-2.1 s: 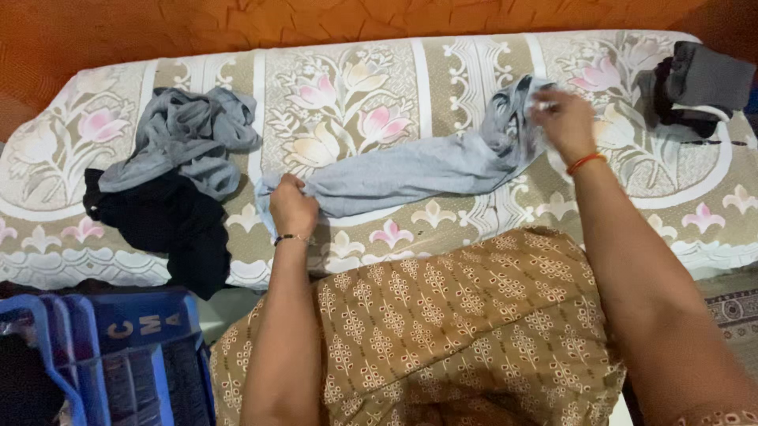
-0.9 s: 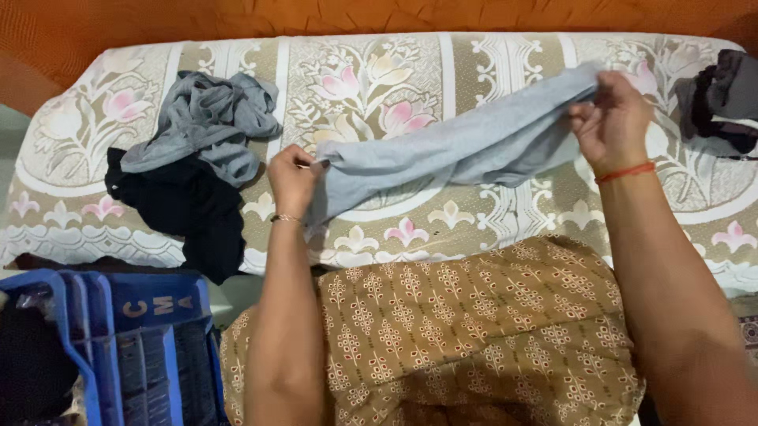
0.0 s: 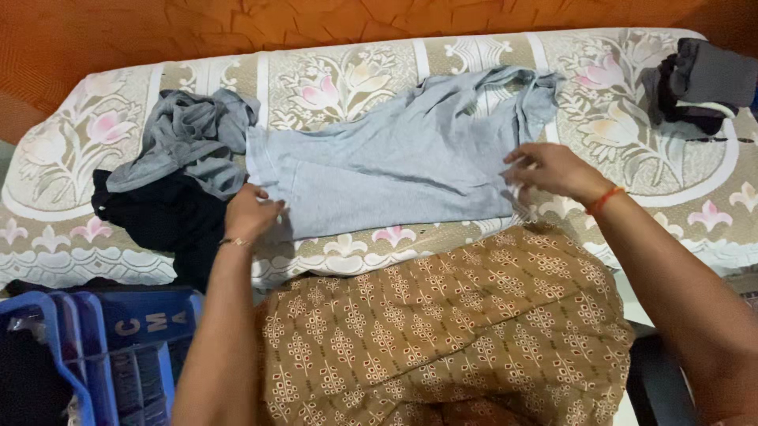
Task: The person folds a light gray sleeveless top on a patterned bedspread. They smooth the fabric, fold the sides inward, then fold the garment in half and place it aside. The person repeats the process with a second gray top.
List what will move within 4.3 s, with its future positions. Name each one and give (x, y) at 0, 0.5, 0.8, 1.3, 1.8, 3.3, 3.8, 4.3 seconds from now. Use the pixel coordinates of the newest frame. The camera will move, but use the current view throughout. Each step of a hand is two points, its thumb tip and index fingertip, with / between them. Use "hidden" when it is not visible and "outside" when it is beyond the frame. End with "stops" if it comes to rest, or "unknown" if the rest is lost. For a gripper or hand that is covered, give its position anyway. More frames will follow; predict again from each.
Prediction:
light gray sleeveless top: (403, 163) (395, 164) (397, 159) (404, 181) (402, 178) (404, 171) stops
left hand: (281, 209)/(262, 200) (286, 200)/(280, 201) (288, 197)/(283, 198) (304, 254)/(302, 254) (295, 209)/(287, 217) (432, 230)/(426, 190) stops
right hand: (513, 176)/(511, 167) (460, 150)/(468, 135) (484, 161)/(482, 144) (506, 210)/(502, 200) (507, 192)/(506, 186) (620, 138)/(620, 139) (535, 163)/(534, 159) (584, 135)/(582, 146)

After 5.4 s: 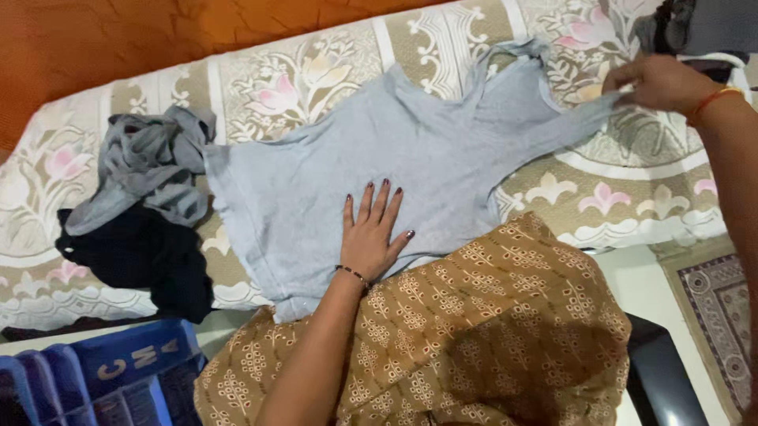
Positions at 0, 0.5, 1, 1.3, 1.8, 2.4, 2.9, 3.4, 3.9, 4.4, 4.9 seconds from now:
light gray sleeveless top: (379, 166) (375, 169) (374, 168) (373, 167) (376, 175) (380, 169) (394, 188) (368, 106) (367, 106) (366, 140) (353, 145)
left hand: (410, 233)/(397, 190) (408, 234)/(396, 191) (408, 236)/(394, 192) (408, 236)/(394, 192) (406, 237)/(392, 194) (388, 226)/(379, 191) (233, 181)/(227, 167) (211, 74)/(191, 43) (277, 242)/(273, 209) (266, 256)/(263, 242) (313, 181)/(298, 147)
right hand: (612, 110)/(607, 98) (621, 111)/(599, 112) (596, 77)/(592, 81) (519, 66)/(519, 62) (527, 63)/(526, 50) (574, 58)/(559, 56) (542, 68)/(558, 46) unknown

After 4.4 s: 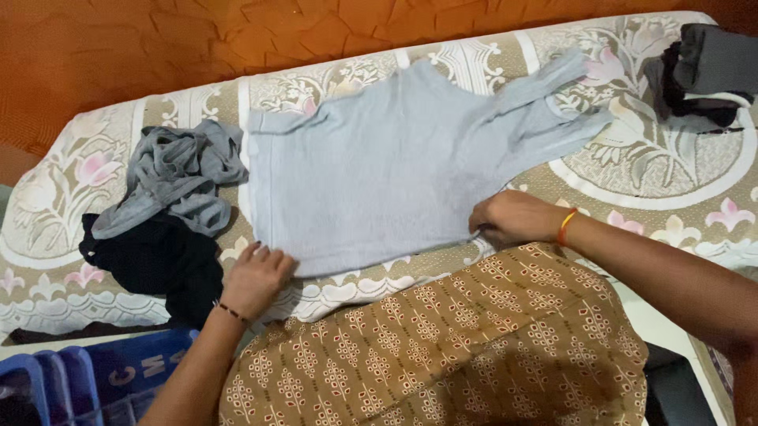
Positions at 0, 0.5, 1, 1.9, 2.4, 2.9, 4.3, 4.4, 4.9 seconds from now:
light gray sleeveless top: (391, 163) (376, 168) (395, 173) (397, 171) (398, 171) (397, 178) (406, 154) (406, 146) (406, 146)
left hand: (289, 272)/(286, 258) (336, 200)/(323, 169) (299, 140)/(284, 120) (316, 153)/(306, 132) (322, 154)/(307, 124) (302, 145)/(271, 127) (388, 156)/(363, 128) stops
right hand: (481, 234)/(476, 228) (458, 171)/(458, 130) (586, 123)/(596, 120) (564, 67)/(578, 65) (498, 56)/(503, 41) (433, 70)/(443, 60) (546, 119)/(541, 106) (623, 116)/(618, 96) (615, 127)/(619, 116)

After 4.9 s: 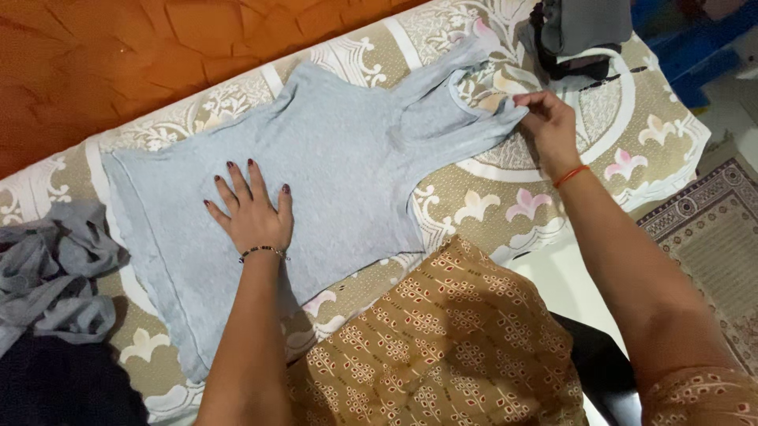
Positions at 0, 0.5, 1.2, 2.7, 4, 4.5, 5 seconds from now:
light gray sleeveless top: (308, 178) (309, 177) (312, 178) (301, 185) (302, 191) (302, 195) (303, 223)
left hand: (285, 190)/(251, 164) (285, 190)/(251, 164) (285, 191)/(252, 165) (428, 185)/(430, 149) (314, 302)/(299, 251) (186, 360)/(184, 332) (163, 398)/(175, 382)
right hand: (517, 114)/(518, 103) (526, 126)/(510, 127) (521, 117)/(513, 112) (499, 112)/(513, 102) (409, 182)/(414, 126) (403, 252)/(374, 246) (398, 270)/(390, 265)

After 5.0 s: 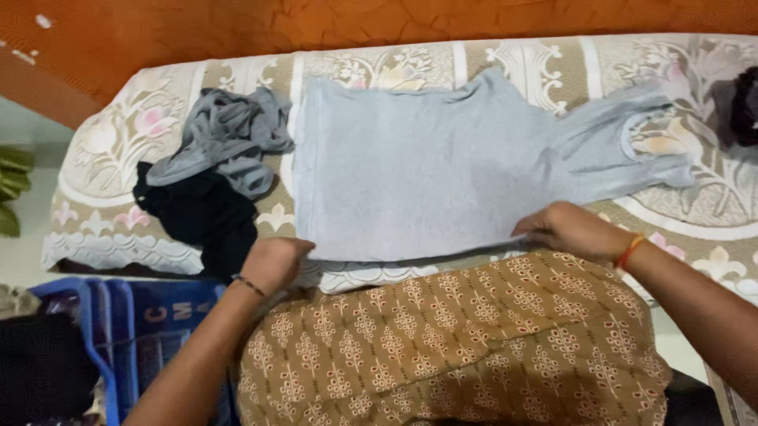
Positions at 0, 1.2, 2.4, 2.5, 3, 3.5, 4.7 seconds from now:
light gray sleeveless top: (456, 168) (423, 126) (455, 127) (451, 127) (460, 130) (507, 161) (460, 155)
left hand: (296, 254)/(305, 247) (368, 132)/(356, 101) (385, 170)/(373, 136) (384, 169)/(373, 135) (387, 165)/(380, 141) (581, 192)/(582, 157) (431, 157)/(426, 145)
right hand: (520, 238)/(511, 233) (448, 124)/(457, 83) (659, 94)/(669, 101) (644, 95)/(663, 92) (682, 81)/(676, 85) outside (520, 181)/(540, 140)

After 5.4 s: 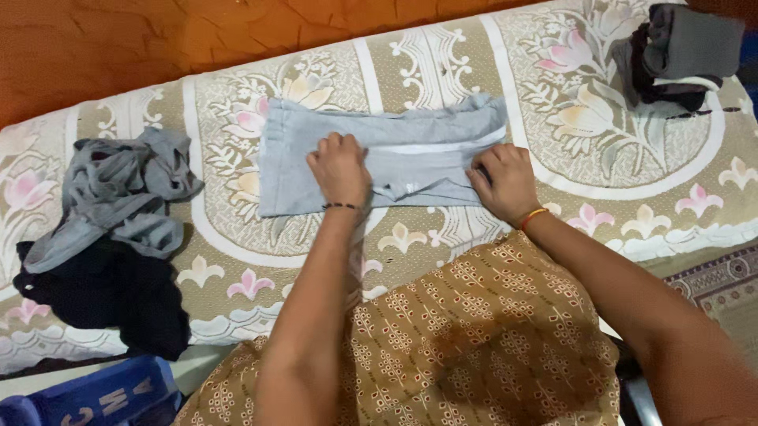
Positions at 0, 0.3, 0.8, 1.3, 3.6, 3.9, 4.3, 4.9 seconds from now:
left hand: (361, 151)/(356, 150) (350, 139)/(344, 137) (342, 142)/(332, 133) (393, 175)/(388, 161) (381, 181)/(367, 142) (383, 184)/(369, 145) (385, 192)/(363, 132) (361, 150)/(360, 127)
right hand: (469, 173)/(477, 168) (467, 174)/(475, 166) (476, 167)/(476, 159) (481, 163)/(478, 145) unknown

